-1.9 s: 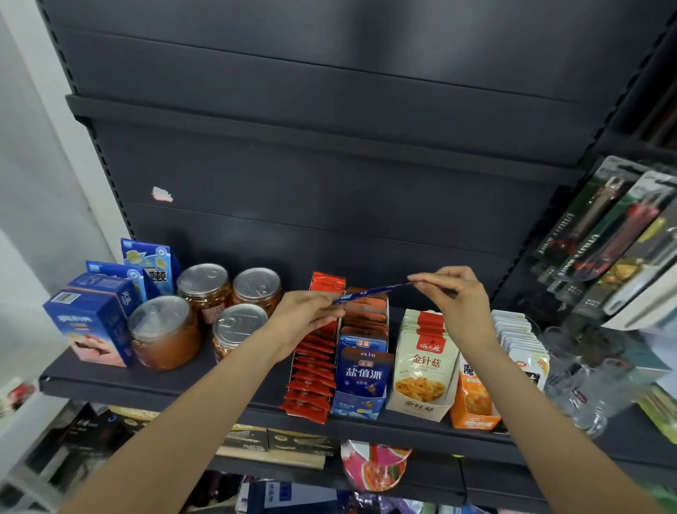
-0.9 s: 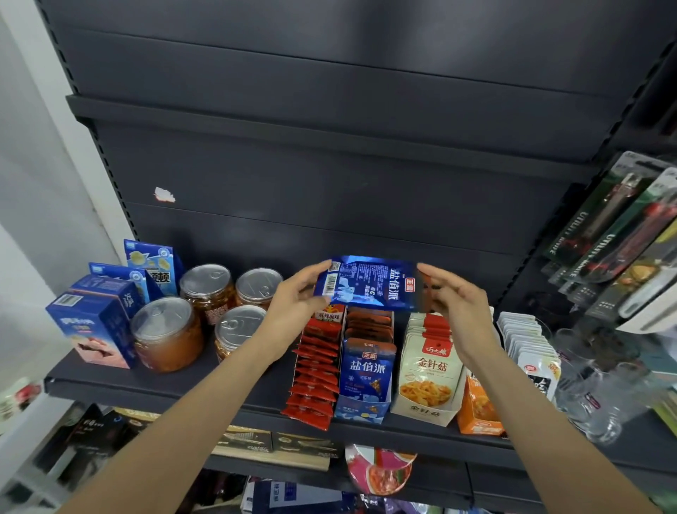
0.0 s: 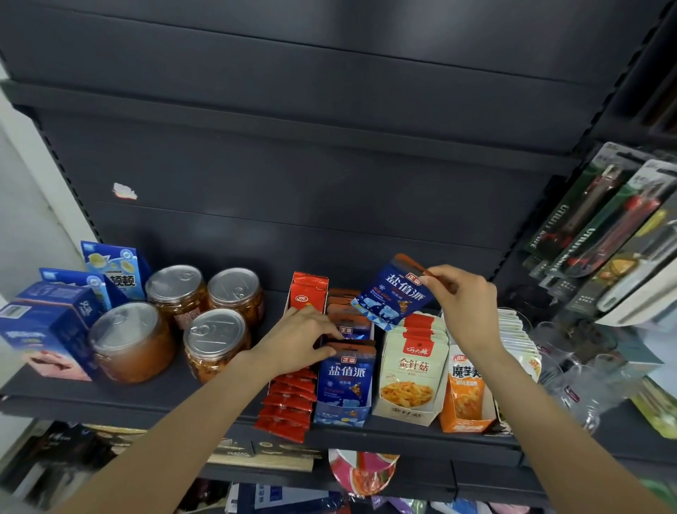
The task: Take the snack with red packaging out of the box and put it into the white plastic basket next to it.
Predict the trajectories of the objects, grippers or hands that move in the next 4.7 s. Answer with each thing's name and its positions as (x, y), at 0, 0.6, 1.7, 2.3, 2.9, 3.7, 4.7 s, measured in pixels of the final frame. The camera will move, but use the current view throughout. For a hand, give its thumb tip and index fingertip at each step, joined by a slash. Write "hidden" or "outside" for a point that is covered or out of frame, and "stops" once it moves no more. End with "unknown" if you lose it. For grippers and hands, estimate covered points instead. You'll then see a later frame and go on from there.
blue snack packet: (395, 293) (348, 347) (338, 346) (337, 359) (337, 359) hidden hidden
blue snack packet: hidden hidden hidden (360, 310) (364, 303) (362, 283) (343, 292)
left hand: (338, 346)/(347, 327) (330, 370)/(341, 359) (326, 365)/(326, 340) (335, 353)/(328, 362) (335, 382)/(334, 381) (301, 282)/(313, 282) (295, 302)/(298, 256)
right hand: (423, 276)/(426, 272) (355, 317)/(353, 307) (362, 348)/(354, 342) (393, 284)/(388, 281) (403, 281)/(399, 277) (415, 265)/(411, 260) (399, 293)/(399, 266)

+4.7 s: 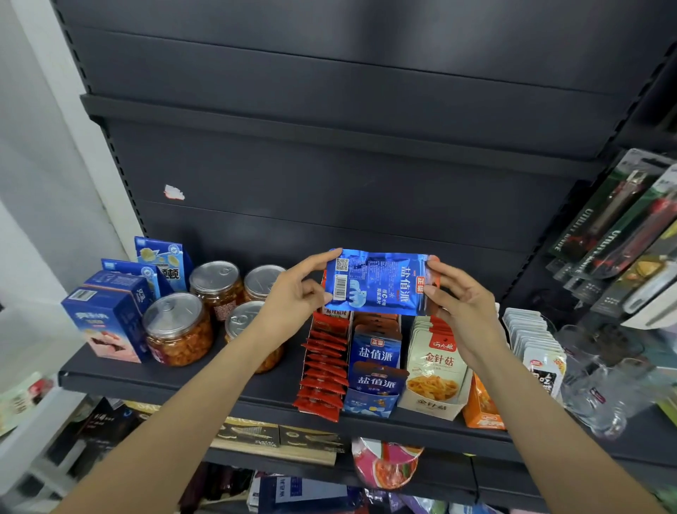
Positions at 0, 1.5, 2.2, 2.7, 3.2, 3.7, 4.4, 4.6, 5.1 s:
blue snack packet: (379, 282) (389, 329) (376, 337) (377, 337) hidden hidden hidden hidden hidden
blue snack packet: hidden hidden hidden (396, 293) (398, 271) (389, 270) (391, 295) (386, 296) (401, 299)
left hand: (334, 290)/(339, 248) (363, 354)/(371, 347) (358, 346)/(367, 332) (361, 337)/(363, 336) (346, 294)/(354, 302) (342, 275)/(354, 283) (354, 305)/(355, 258) (349, 308)/(351, 260) (349, 304)/(358, 293)
right hand: (430, 285)/(431, 260) (402, 308)/(397, 296) (395, 346)/(384, 340) (431, 280)/(422, 280) (453, 253)/(446, 252) (441, 267)/(435, 261) (433, 298)/(438, 275) (429, 300)/(432, 276) (443, 289)/(438, 283)

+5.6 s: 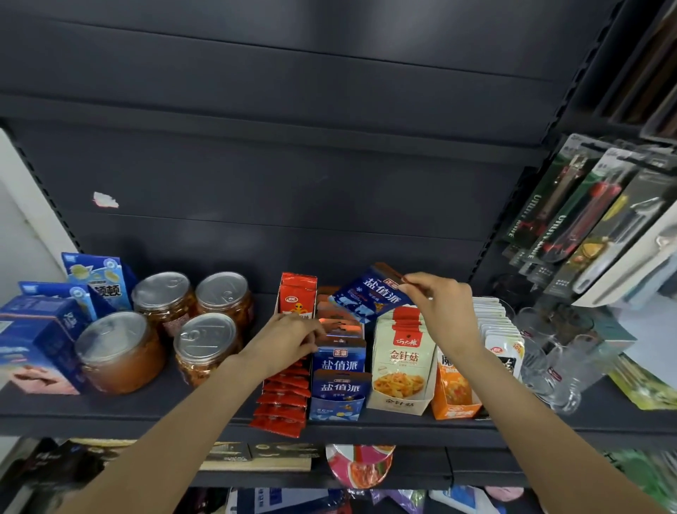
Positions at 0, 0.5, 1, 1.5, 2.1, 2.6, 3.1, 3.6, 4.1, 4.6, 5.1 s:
blue snack packet: (372, 294) (349, 326) (338, 341) hidden hidden hidden hidden hidden hidden hidden hidden
blue snack packet: hidden hidden (340, 364) (345, 345) (357, 318) (359, 334) (354, 333) (364, 343) (341, 353) hidden hidden
blue snack packet: (341, 387) (341, 387) (341, 387) (341, 387) (341, 387) (341, 387) (341, 387) (341, 387) (341, 387) (344, 375) (358, 307)
left hand: (321, 344)/(329, 330) (320, 355)/(327, 350) (320, 351)/(325, 347) (326, 357)/(318, 318) (300, 325)/(310, 325) (307, 349)/(309, 317) (299, 340)/(308, 323) (319, 376)/(325, 362) (317, 367)/(323, 362) (320, 353)/(320, 339) (305, 325)/(309, 333)
right hand: (401, 285)/(402, 274) (365, 295)/(361, 293) (342, 323)/(337, 318) (362, 317)/(357, 315) (409, 293)/(402, 282) (404, 326)/(404, 295) (405, 318)/(396, 304) (380, 320)/(377, 308) (344, 347)/(337, 337) (354, 355)/(346, 341) (410, 293)/(406, 288)

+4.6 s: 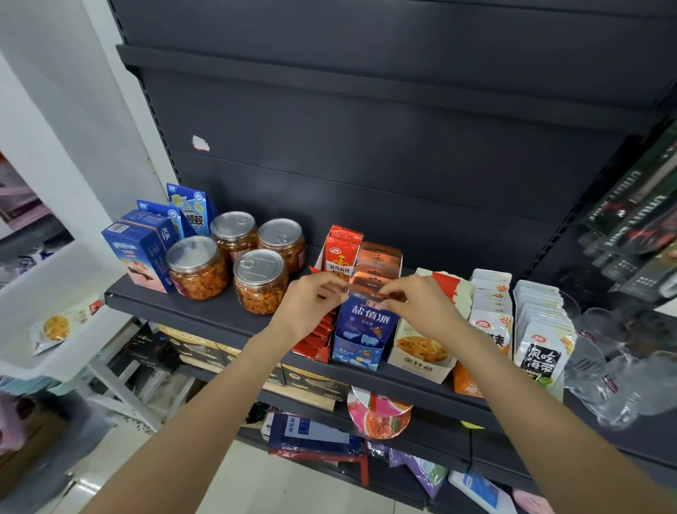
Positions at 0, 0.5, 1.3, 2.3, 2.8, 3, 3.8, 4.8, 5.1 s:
blue snack packet: (366, 321) (388, 258) (375, 284) (368, 311) (360, 328) stops
red snack packet: hidden hidden hidden hidden hidden hidden (338, 254) (337, 242) (346, 218)
left hand: (345, 294)/(348, 282) (334, 264)/(339, 275) (324, 277)/(326, 251) (328, 318)/(332, 281) (324, 313)/(328, 284) (316, 276)/(322, 264) (331, 241)/(342, 225) (320, 259)/(321, 253) (314, 230)/(316, 231)
right hand: (375, 302)/(372, 290) (436, 247)/(434, 242) (440, 280)/(424, 261) (380, 296)/(383, 281) (364, 309)/(366, 296) (383, 265)/(383, 254) (368, 228)/(364, 222) (345, 229)/(344, 231) (370, 194)/(369, 196)

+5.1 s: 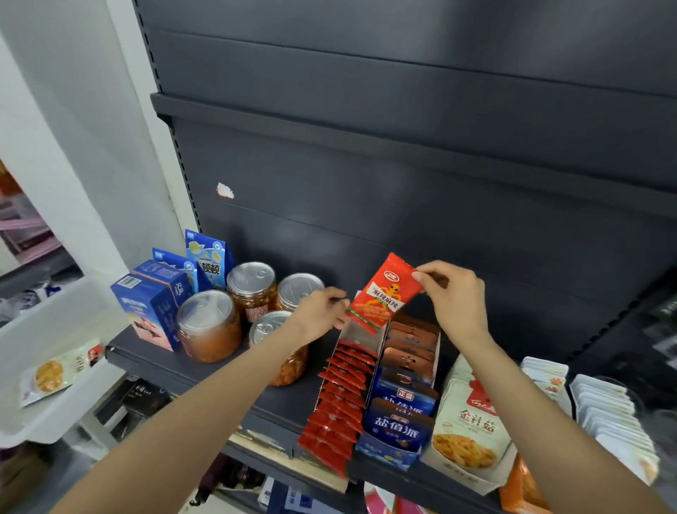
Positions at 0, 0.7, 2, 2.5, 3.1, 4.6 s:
red snack packet: (383, 293) (398, 282) (381, 288) (372, 309) (367, 307) (373, 303)
red snack packet: hidden hidden hidden hidden (358, 333) (388, 283)
left hand: (345, 300)/(345, 298) (356, 290)/(356, 251) (348, 338)/(341, 304) (353, 345)/(357, 316) (347, 320)/(351, 320) (342, 289)/(350, 253)
right hand: (414, 271)/(412, 272) (448, 286)/(445, 261) (406, 276)/(407, 273) (381, 296)/(381, 286) (376, 298)/(376, 284) (433, 294)/(431, 270)

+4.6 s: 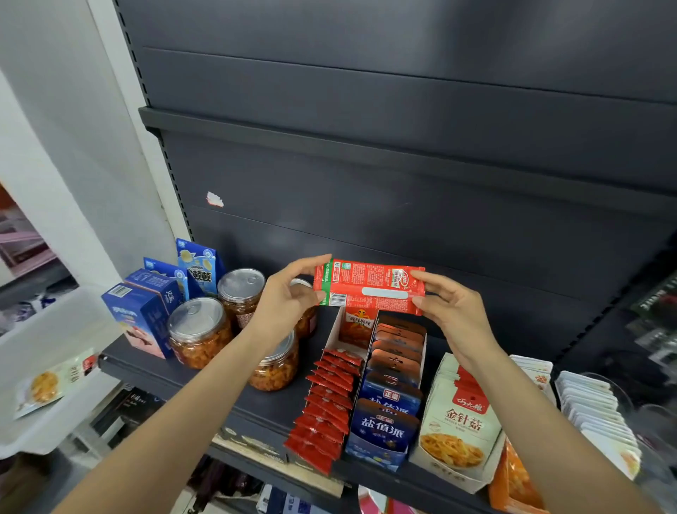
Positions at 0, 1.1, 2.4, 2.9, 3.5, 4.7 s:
red snack packet: (369, 286) (357, 303) (349, 303) stops
red snack packet: hidden hidden (345, 345) (345, 338) (348, 341) (369, 279)
left hand: (324, 293)/(330, 258) (332, 323)/(334, 303) (335, 329)/(337, 329) (334, 331)/(337, 327) (334, 327)/(335, 328) (329, 294)/(328, 260)
right hand: (413, 295)/(411, 273) (374, 291)/(373, 280) (346, 343)/(342, 334) (357, 332)/(347, 322) (354, 326)/(347, 321) (412, 292)/(411, 266)

